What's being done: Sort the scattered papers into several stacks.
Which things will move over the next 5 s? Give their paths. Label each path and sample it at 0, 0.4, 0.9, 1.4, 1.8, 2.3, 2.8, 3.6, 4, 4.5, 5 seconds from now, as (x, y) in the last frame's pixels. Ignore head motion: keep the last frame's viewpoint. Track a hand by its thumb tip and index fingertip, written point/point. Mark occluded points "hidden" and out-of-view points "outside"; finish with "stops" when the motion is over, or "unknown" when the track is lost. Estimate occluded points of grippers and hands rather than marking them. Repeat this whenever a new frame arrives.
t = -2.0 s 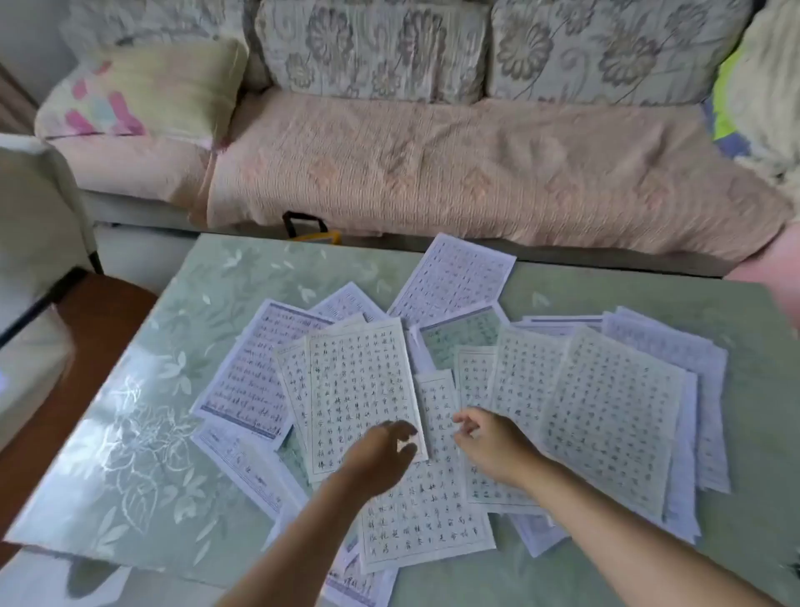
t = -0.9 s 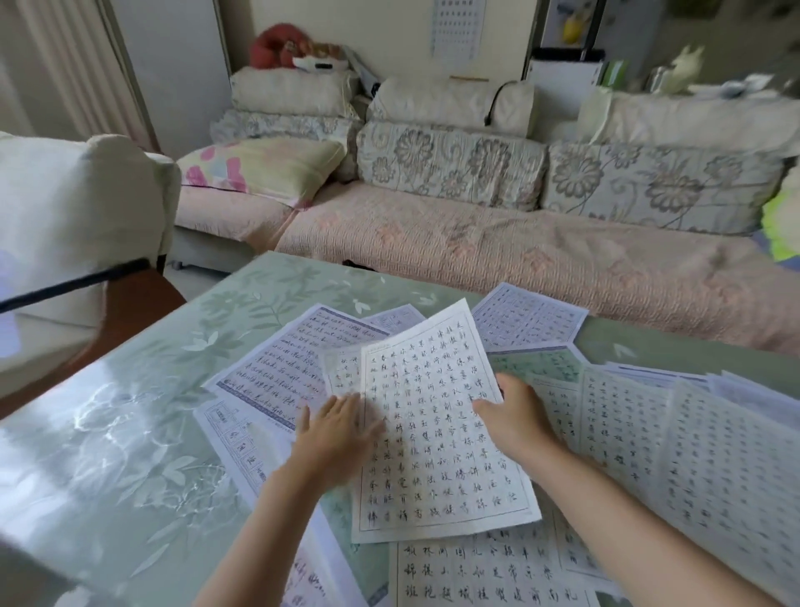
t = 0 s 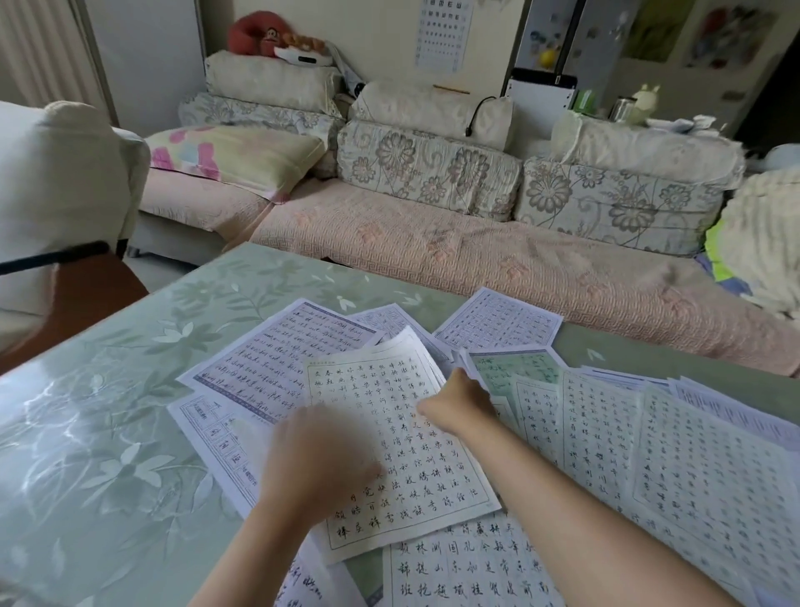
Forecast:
white calligraphy sheets: (394, 444) (414, 407) (483, 395) (421, 385) (286, 424) (234, 440) (196, 424) stops
bunch of white calligraphy sheets: (706, 488) (706, 488) (706, 488) (706, 488) (706, 488) (706, 488) (706, 488) (622, 474) (568, 458) (559, 466) (493, 429)
left hand: (385, 457)/(351, 408) (379, 406)/(314, 351) (445, 371)/(446, 371) (374, 381)/(374, 393) (172, 407)/(182, 404) (280, 440)/(273, 393) (449, 506)/(412, 428) (627, 500)/(583, 448) (569, 465)/(537, 420) (536, 460)/(532, 450) (446, 449)/(449, 433)
right hand: (430, 410)/(453, 376) (473, 389)/(485, 409) (601, 425)/(608, 400) (518, 404)/(519, 387) (331, 412)/(350, 379) (309, 406)/(330, 384) (459, 496)/(468, 445) (652, 495)/(638, 463) (623, 474)/(620, 441) (622, 486)/(634, 455) (585, 455)/(602, 409)

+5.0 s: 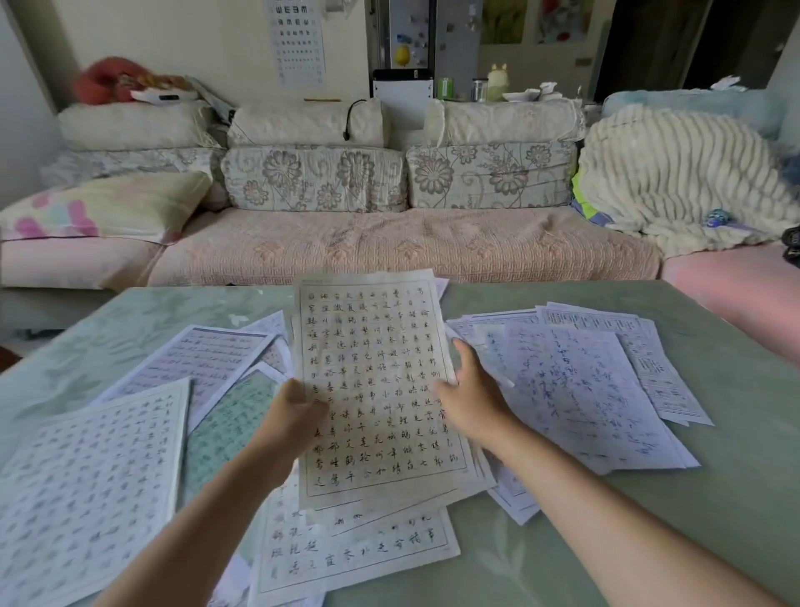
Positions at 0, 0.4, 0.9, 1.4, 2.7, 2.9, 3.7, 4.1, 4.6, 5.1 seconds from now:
bunch of white calligraphy sheets: (378, 388) (342, 447) (353, 452) (363, 434) (368, 349) (281, 364) (122, 505) (114, 494) (34, 375) (48, 400)
single white calligraphy sheet: (352, 532) (352, 532) (352, 532) outside hidden hidden hidden hidden hidden hidden
left hand: (319, 413)/(322, 399) (289, 469)/(262, 407) (310, 452)/(282, 416) (298, 437)/(257, 402) (285, 357)/(293, 361) (162, 359)/(174, 355) outside outside outside outside
right hand: (439, 381)/(451, 340) (390, 435)/(398, 404) (410, 439)/(407, 428) (408, 409)/(404, 414) (427, 338)/(424, 336) (342, 344)/(348, 320) (141, 461)/(173, 429) (128, 440)/(129, 416) (66, 365)/(71, 335) (93, 390)/(105, 373)

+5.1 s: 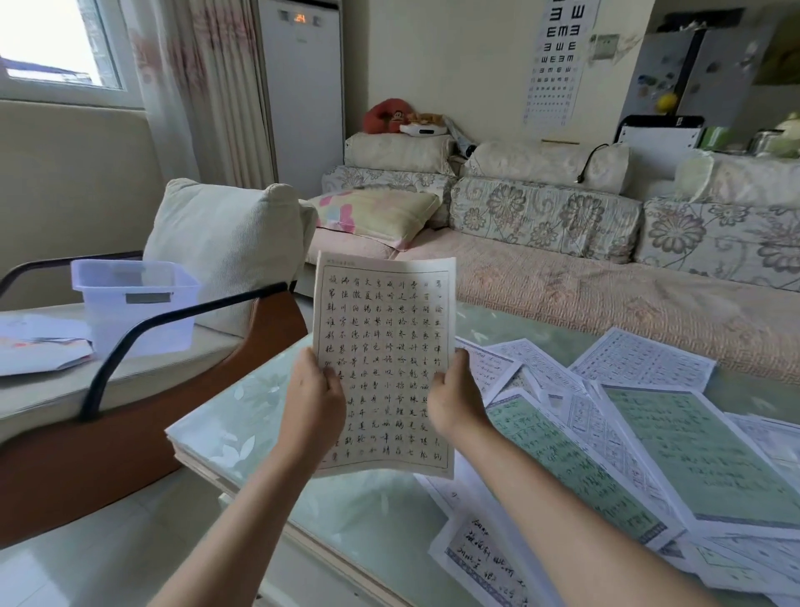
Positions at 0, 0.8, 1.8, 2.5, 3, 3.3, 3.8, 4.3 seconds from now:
bunch of white calligraphy sheets: (385, 365) (334, 440) (333, 433) stops
purple-bordered handwritten sheet: (481, 369) (481, 369) (531, 418) (599, 492) (743, 480) (772, 541) (781, 546) outside
green sheet with purple border: (569, 469) (569, 469) (569, 469) (580, 581) (672, 606) outside outside outside
left hand: (326, 363)/(332, 366) (345, 401)/(331, 375) (530, 448)/(542, 449) (559, 526)/(542, 464) (576, 452)/(527, 429) (590, 456)/(595, 444) (642, 463)/(643, 422) (692, 504)/(669, 471)
right hand: (440, 374)/(443, 363) (409, 415)/(417, 392) (588, 430)/(561, 427) (597, 474)/(605, 469) (723, 478)/(714, 470) (719, 530)/(703, 482) (746, 529)/(743, 465) (745, 530)/(746, 485)

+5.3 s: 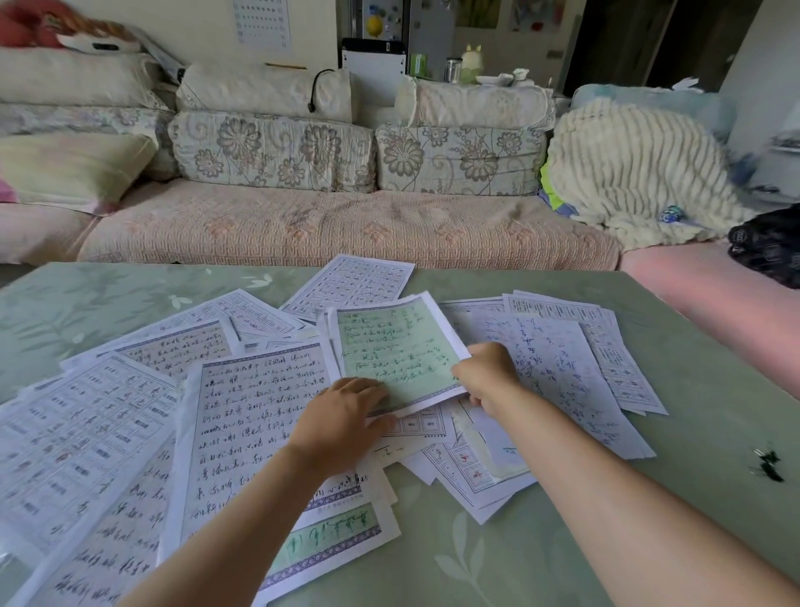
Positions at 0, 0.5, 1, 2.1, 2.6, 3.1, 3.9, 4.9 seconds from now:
green sheet with purple border: (325, 538) (325, 538) (325, 538) (291, 551) (343, 415) hidden hidden hidden
green sheet with purple border: (396, 354) (383, 345) (274, 440) (280, 411) (337, 282) (358, 336) (194, 358) outside
left hand: (394, 411)/(389, 385) (324, 361)/(324, 364) (202, 463)/(178, 442) (216, 433)/(161, 414) (245, 319)/(234, 304) (275, 335)/(273, 333) (34, 373)/(47, 358) outside
right hand: (463, 373)/(456, 364) (449, 377)/(448, 363) (348, 469)/(357, 450) (338, 422)/(336, 401) (411, 317)/(417, 288) (428, 345)/(433, 322) (271, 343)/(285, 304) outside

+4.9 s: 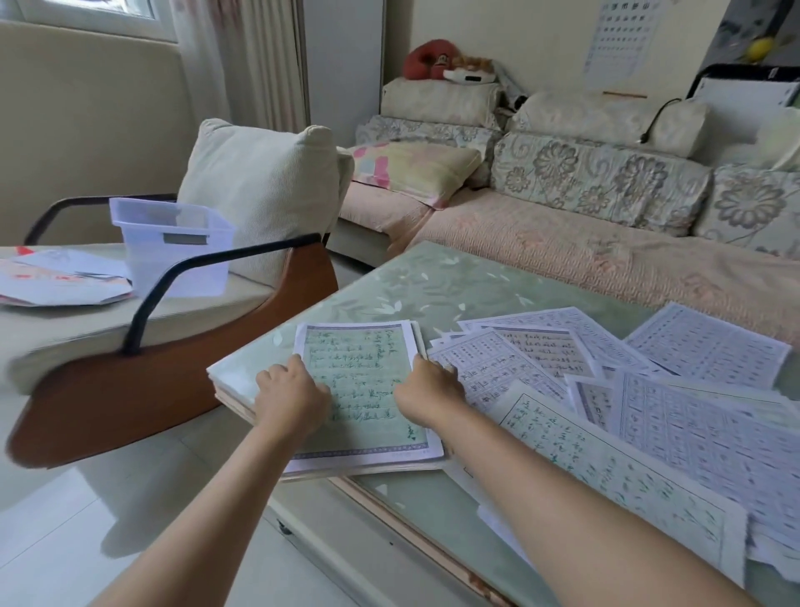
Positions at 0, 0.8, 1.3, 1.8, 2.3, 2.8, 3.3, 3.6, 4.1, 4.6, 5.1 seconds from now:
white sheet with green writing: (600, 482) (621, 528) (692, 479) (665, 441) (679, 436) (751, 519) (740, 506) outside outside outside outside
lavender grid practice sheet: (712, 457) (712, 457) (712, 457) (711, 463) (734, 486) (636, 434) (795, 558) (761, 376) outside outside hidden
left hand: (312, 381)/(297, 368) (572, 505)/(512, 399) outside/(749, 474) (712, 550)/(657, 446) (694, 466)/(663, 489) (790, 583)/(777, 511) (742, 552)/(697, 474) (699, 449)/(638, 389) (736, 488)/(739, 447) outside outside
right hand: (413, 385)/(420, 362) (615, 500)/(635, 434) (748, 495)/(742, 493) (774, 544)/(789, 489) (768, 555)/(767, 506) (796, 470)/(788, 462) (751, 487)/(777, 490) outside outside outside outside

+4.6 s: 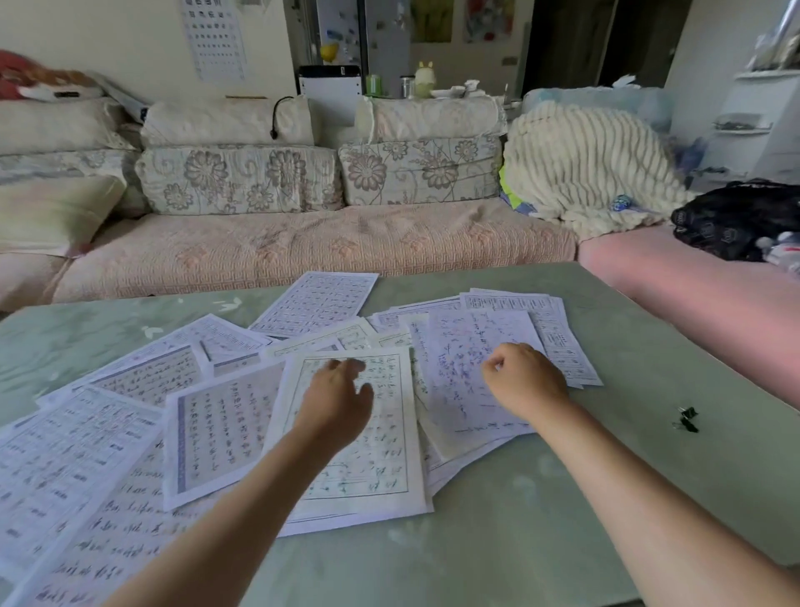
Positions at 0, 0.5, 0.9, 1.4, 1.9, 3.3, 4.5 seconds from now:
lavender sheet with blue scribbles: (481, 369) (487, 372) (497, 365) (501, 367) (455, 347) (344, 443) (338, 448)
white sheets with green writing: hidden hidden hidden hidden hidden (456, 378) (470, 344)
left hand: (367, 378)/(363, 358) (496, 437)/(470, 382) (459, 392)/(440, 364) (459, 369)/(424, 364) (405, 355)/(400, 351) (391, 387)/(388, 360) (416, 351)/(414, 353)
right hand: (487, 358)/(494, 369) (532, 385)/(542, 361) (557, 382)/(558, 376) (568, 384)/(562, 375) (499, 374)/(501, 354) (485, 382)/(502, 363) (517, 365)/(521, 356)

